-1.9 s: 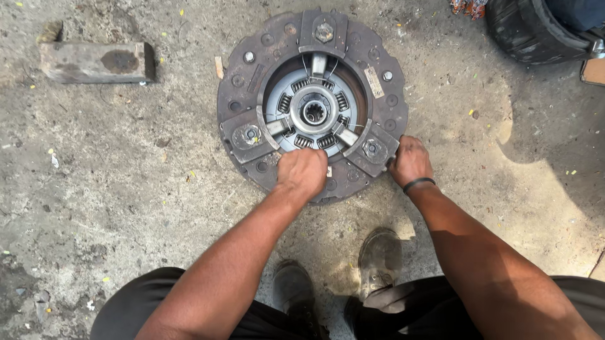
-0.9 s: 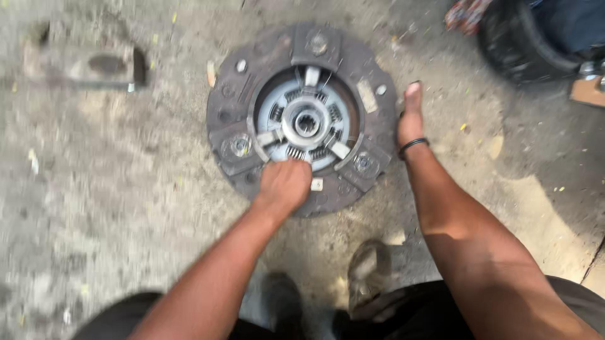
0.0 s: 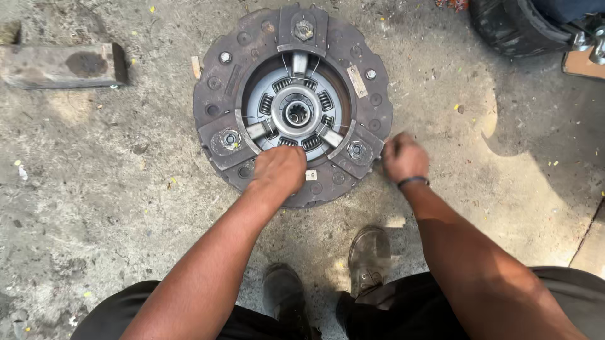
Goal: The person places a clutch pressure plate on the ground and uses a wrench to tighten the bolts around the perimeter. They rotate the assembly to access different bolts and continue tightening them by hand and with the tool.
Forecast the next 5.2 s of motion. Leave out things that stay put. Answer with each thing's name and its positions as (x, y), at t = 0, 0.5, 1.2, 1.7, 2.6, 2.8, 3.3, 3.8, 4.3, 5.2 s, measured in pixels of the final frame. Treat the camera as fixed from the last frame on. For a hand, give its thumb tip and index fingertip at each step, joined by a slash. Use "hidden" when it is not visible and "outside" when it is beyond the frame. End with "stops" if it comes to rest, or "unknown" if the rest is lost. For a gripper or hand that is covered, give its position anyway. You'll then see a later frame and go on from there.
round clutch pressure plate: (294, 107) (294, 106) (293, 107) (296, 103) (286, 97) (287, 99) (297, 97) (301, 101) (304, 97) (307, 97)
black tool bucket: (535, 25) (535, 25) (535, 25) (535, 25) (535, 25) outside (518, 42) (481, 100) (451, 109) (451, 109)
dark patterned cloth: (571, 11) (571, 11) (571, 11) (571, 11) (571, 11) (571, 11) (571, 11) (510, 65) (539, 76) (590, 103)
left hand: (289, 164)/(291, 162) (290, 158)/(289, 166) (283, 165)/(286, 166) (289, 161)/(292, 162) (320, 115)/(319, 118) (319, 114)/(318, 117) (325, 113)/(322, 115) stops
right hand: (391, 143)/(396, 143) (383, 151)/(388, 145) (383, 153)/(384, 145) (392, 143)/(400, 140) (474, 64)/(493, 52) (481, 40)/(518, 18) (450, 99)/(475, 88) (424, 118)/(443, 73) (546, 86)/(564, 77) (572, 87)/(586, 87)

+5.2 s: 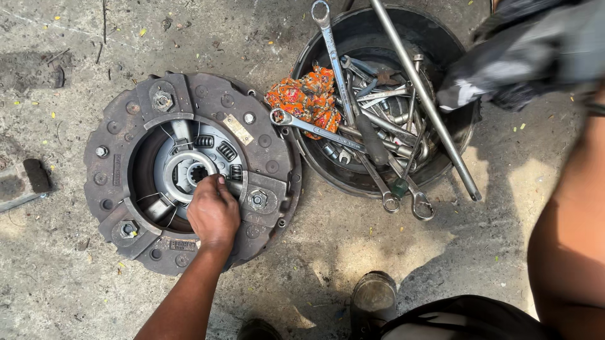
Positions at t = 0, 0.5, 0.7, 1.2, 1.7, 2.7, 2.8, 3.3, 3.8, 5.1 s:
round clutch pressure plate: (193, 173) (190, 175) (189, 176) (186, 170) (186, 173) (187, 173) (187, 174) (180, 182) (175, 183) (179, 189)
black tool bucket: (386, 102) (386, 102) (386, 102) (386, 102) (386, 102) (386, 102) (386, 102) (400, 82) (406, 86) (406, 86)
dark patterned cloth: (525, 55) (455, 54) (455, 54) (455, 54) (455, 54) (455, 54) (455, 54) (455, 54) (455, 54) hidden
silver double ring wrench: (323, 133) (323, 133) (323, 133) (323, 133) (323, 133) (323, 133) (320, 131) (323, 132) (346, 175) (303, 234)
left hand: (218, 178)/(220, 178) (218, 180)/(219, 181) (217, 181)/(217, 183) (216, 177)/(219, 182) (217, 181)/(218, 182) (219, 178)/(222, 182) (220, 178)/(222, 182) (211, 187)/(213, 187) (208, 190)/(211, 191) (206, 190)/(211, 188)
right hand: (508, 30)/(530, 22) (406, 66)/(409, 70) (379, 91)/(380, 85) (380, 108)/(388, 97) (391, 113)/(401, 108) (360, 102)/(357, 98) (315, 149)/(324, 144) (324, 148)/(339, 119) (344, 174)/(338, 177) (301, 229)/(299, 228)

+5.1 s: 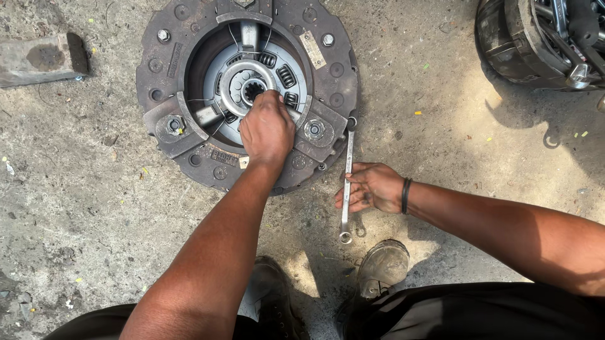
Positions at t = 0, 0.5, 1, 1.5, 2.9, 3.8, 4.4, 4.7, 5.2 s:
silver double ring wrench: (348, 179) (344, 178) (338, 179) (361, 175) (354, 182) (409, 146) (406, 157) stops
right hand: (350, 173)/(344, 173) (350, 160)/(340, 170) (343, 156)/(333, 176) (354, 165)/(350, 171) (351, 135)/(346, 151) (382, 159)/(394, 160) (354, 133)/(352, 128) (352, 123)/(363, 125) (353, 127)/(357, 122)

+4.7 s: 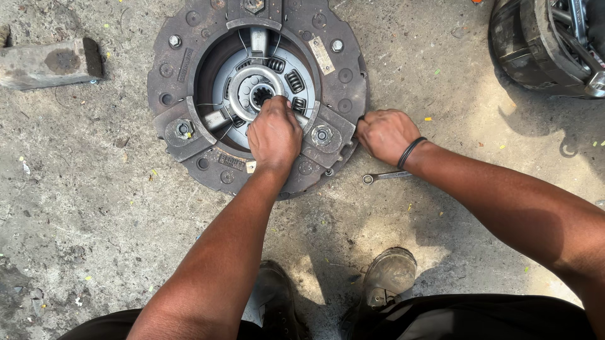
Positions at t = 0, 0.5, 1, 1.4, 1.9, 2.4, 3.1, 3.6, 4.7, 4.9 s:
round clutch pressure plate: (258, 94) (257, 92) (256, 92) (257, 90) (255, 87) (255, 84) (261, 81) (265, 85) (297, 78) (276, 89)
left hand: (286, 103)/(286, 106) (285, 101)/(286, 104) (286, 101)/(285, 103) (286, 100)/(286, 102) (286, 94)/(287, 98) (283, 95)/(287, 99) (290, 88)/(291, 93) (295, 92)/(293, 95) (325, 104)/(319, 90) (308, 101)/(308, 90)
right hand: (361, 131)/(372, 133) (362, 135)/(366, 131) (364, 132)/(374, 131) (364, 129)/(371, 127) (363, 131)/(362, 123) (361, 130)/(367, 122) (362, 125)/(369, 119) (365, 124)/(371, 119) (357, 99)/(357, 81) (381, 127)/(382, 114)

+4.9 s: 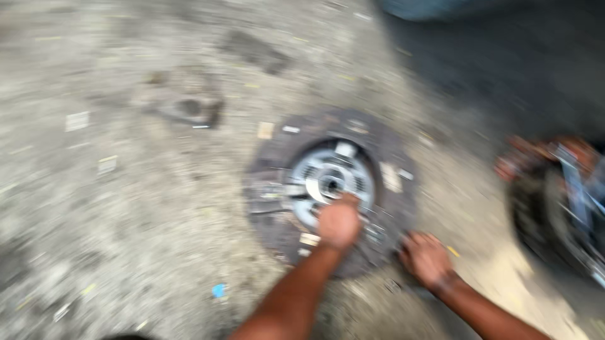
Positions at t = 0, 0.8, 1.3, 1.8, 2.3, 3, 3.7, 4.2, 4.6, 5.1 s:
round clutch pressure plate: (333, 191) (333, 178) (338, 177) stops
left hand: (355, 208)/(357, 201) (355, 188)/(353, 190) stops
right hand: (403, 253)/(405, 243) (397, 234)/(405, 232) (401, 236)/(406, 231) (399, 232)/(407, 229) (400, 234)/(405, 230) stops

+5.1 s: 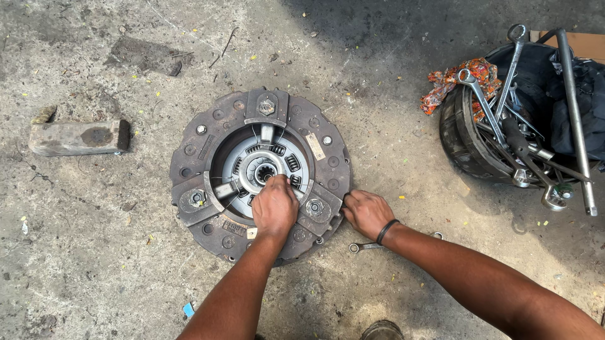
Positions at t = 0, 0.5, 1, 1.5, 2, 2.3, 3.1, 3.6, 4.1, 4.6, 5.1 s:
small metal bolt: hidden (351, 202) (339, 196) (262, 170) (281, 208) (245, 204) (271, 238) (261, 226) hidden hidden hidden
left hand: (285, 182)/(285, 186) (284, 183)/(285, 186) (308, 192)/(303, 188) (270, 183)/(262, 177) (286, 210)/(278, 209) (263, 211)/(255, 212) (280, 247)/(274, 238) (260, 234)/(262, 224) (239, 223)/(244, 209) (245, 218)/(243, 222) (279, 234)/(272, 220)
right hand: (345, 211)/(351, 205) (349, 205)/(348, 203) (341, 187)/(336, 187) (276, 167)/(274, 173) (302, 197)/(293, 212) (285, 255)/(292, 256) (285, 261)/(291, 266) (318, 253)/(322, 255) (317, 208)/(359, 207) (298, 218)/(351, 202) (325, 194)/(363, 155)

